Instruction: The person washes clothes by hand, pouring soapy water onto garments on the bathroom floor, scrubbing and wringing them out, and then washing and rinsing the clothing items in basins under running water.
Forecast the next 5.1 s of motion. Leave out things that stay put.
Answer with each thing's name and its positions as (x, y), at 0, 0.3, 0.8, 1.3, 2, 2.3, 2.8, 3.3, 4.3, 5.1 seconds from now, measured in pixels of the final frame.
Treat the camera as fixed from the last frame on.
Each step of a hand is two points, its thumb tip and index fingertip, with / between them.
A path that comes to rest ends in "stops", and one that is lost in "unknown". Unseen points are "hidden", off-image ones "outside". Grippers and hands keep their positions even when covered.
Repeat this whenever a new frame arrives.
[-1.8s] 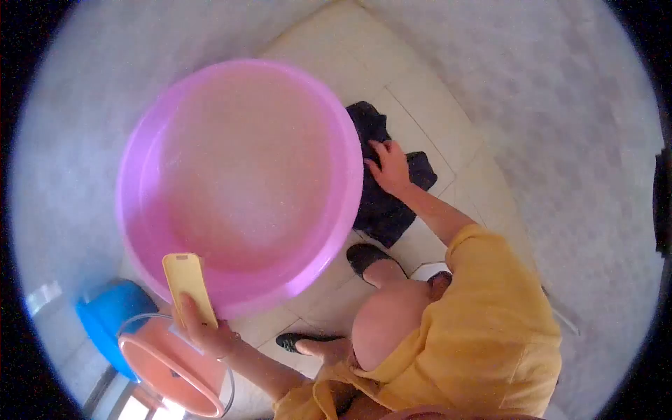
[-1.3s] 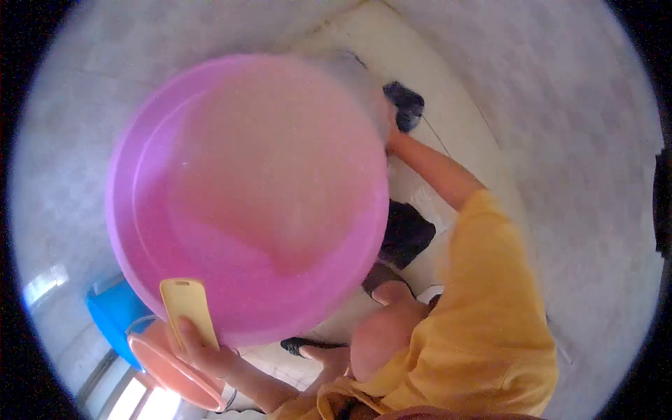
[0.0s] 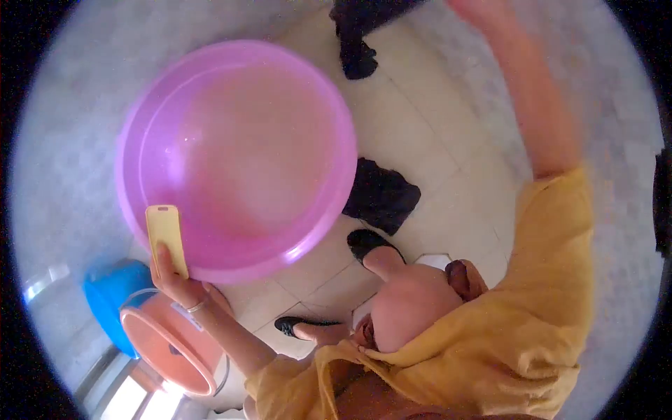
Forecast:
pink plastic basin: hidden (240, 155) (246, 134) (246, 138) (243, 150) (241, 148) (245, 140) (248, 114) (281, 80) (244, 9)
yellow scrub brush: hidden (169, 231) (175, 192) (162, 196) (156, 219) (154, 223) (159, 210) (170, 157) outside (309, 90)
dark navy garment: hidden (373, 93) (404, 67) (392, 85) (376, 99) stops
dark navy garment: (380, 195) (380, 195) (380, 195) (380, 195) (397, 186) (423, 68) (424, 113) (402, 70) (413, 99) (377, 111)

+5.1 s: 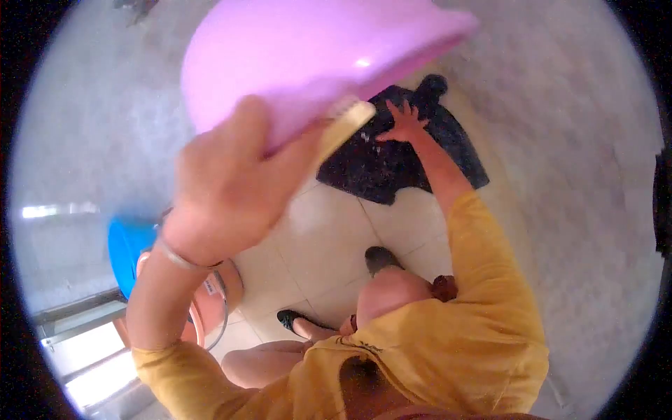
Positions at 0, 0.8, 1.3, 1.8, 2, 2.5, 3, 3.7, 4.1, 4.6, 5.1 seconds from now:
pink plastic basin: (315, 55) (213, 193) (244, 196) (271, 184) (270, 184) (236, 276) stops
yellow scrub brush: (341, 128) (156, 214) (168, 209) (203, 233) (211, 237) (287, 95) (325, 92) stops
dark navy garment: (396, 141) (396, 141) (396, 141) (396, 141) (396, 141) (396, 141) (369, 86) hidden hidden hidden hidden
dark navy garment: (404, 152) (544, 73) (508, 91) (446, 84) (472, 145) (447, 158) (447, 135) (629, 312) (559, 359) hidden hidden
left hand: (294, 160)/(296, 147) (147, 220)/(146, 212) (162, 215)/(173, 206) (197, 234)/(206, 227) (204, 232)/(210, 232) (275, 94)/(277, 97) (351, 107)/(349, 118) (535, 192)/(547, 202) (590, 378)/(592, 363) outside outside
right hand: (382, 138)/(391, 102) (584, 41)/(579, 14) (544, 16)/(553, 15) unknown

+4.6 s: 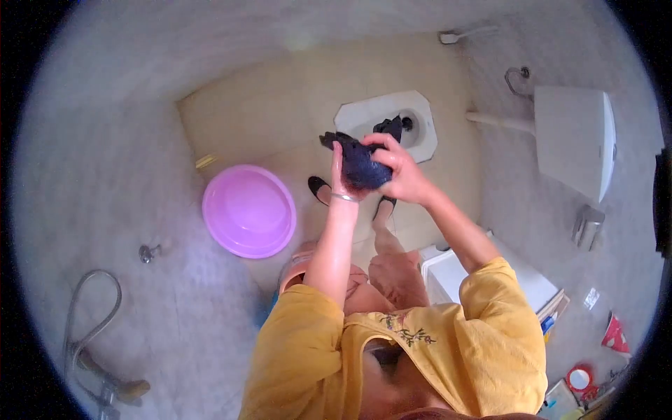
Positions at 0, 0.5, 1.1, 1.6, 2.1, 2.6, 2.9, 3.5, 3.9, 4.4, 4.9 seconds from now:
dark navy garment: (362, 161) (472, 243) (544, 233) (556, 227) (582, 224) (556, 207) (553, 216) (501, 206) (524, 195) (562, 206) (557, 218)
left hand: (333, 143)/(363, 143) (411, 183)/(429, 193) (490, 212)/(504, 206) (478, 207)/(487, 205) (504, 202)/(497, 187) (539, 236)/(541, 234) (537, 262)/(539, 256) (494, 236)/(493, 233) (498, 203)/(501, 192) (479, 189)/(490, 179) (539, 237)/(542, 227)
right hand: (374, 185)/(374, 167) (467, 278)/(469, 261) (518, 181)/(497, 172) (546, 206)/(544, 184) (565, 214)/(564, 209) (527, 183)/(522, 183) (512, 189)/(504, 188) (458, 192)/(455, 185) (491, 149)/(467, 163) (560, 207)/(561, 169) (527, 185)/(521, 183)

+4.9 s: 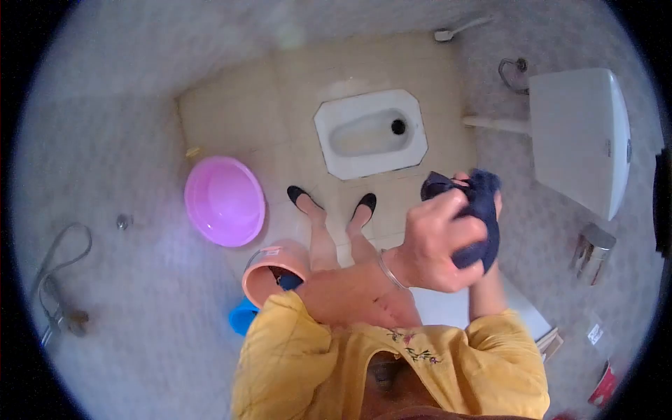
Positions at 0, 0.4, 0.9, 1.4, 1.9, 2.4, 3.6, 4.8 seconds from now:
pink plastic basin: (225, 201) (225, 201) (225, 201) (225, 201) (225, 201) (225, 201) (223, 202) (215, 188)
dark navy garment: (472, 210) (461, 235) (422, 212) (396, 187) (372, 173) (339, 102) (188, 114) (188, 114)
left hand: (476, 252)/(477, 235) (476, 309)/(477, 304) (449, 258)/(448, 254) (420, 222)/(428, 216) (307, 169)/(324, 156) (250, 123)/(259, 105) (256, 198)/(262, 207) (258, 237)/(252, 256)
right hand: (486, 181)/(477, 177) (458, 207)/(468, 198) (406, 189)/(419, 184) (388, 164)/(396, 169) (382, 189)/(375, 157) (262, 118)/(265, 99) (118, 218)/(111, 216) (107, 207)/(114, 210)

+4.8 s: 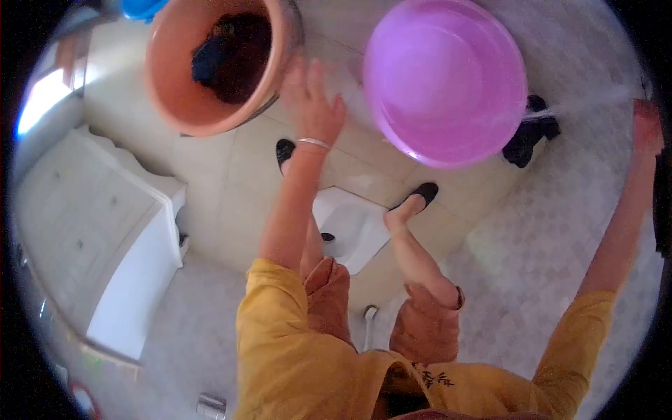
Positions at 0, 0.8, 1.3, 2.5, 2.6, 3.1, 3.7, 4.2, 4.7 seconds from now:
orange bucket: (223, 58) (323, 121) (320, 131) stops
blue cloth: (211, 61) (211, 61) (294, 158) (458, 93) (448, 89) stops
maroon trousers: (242, 76) (242, 76) (242, 76) (340, 154) (332, 176) (445, 298) (545, 378) hidden hidden
left hand: (338, 97)/(313, 62) (351, 202)/(354, 183) (246, 171)/(256, 168) (334, 151)/(328, 137) (336, 175)/(332, 163) (391, 359)/(414, 341) (393, 382)/(508, 354) unknown

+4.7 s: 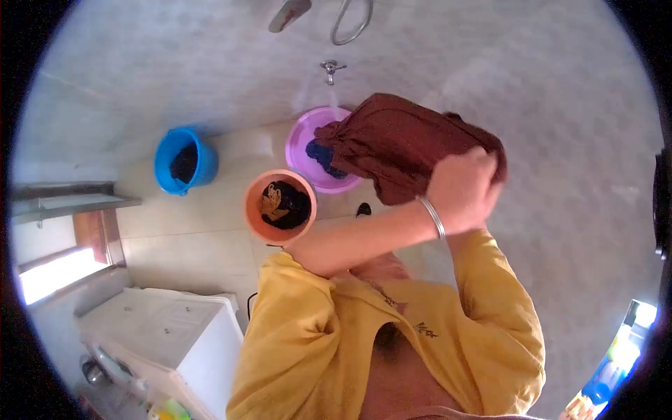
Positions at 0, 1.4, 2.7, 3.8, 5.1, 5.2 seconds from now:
maroon trousers: (412, 145) (445, 133) (381, 94) (358, 134) (427, 130) (446, 136)
left hand: (497, 188)/(487, 174) (465, 234)/(476, 205) (350, 88)/(388, 86) (216, 65)/(231, 66) (415, 191)/(406, 163) (421, 149)/(416, 100)
right hand: (407, 123)/(405, 114) (412, 103)/(410, 87) unknown

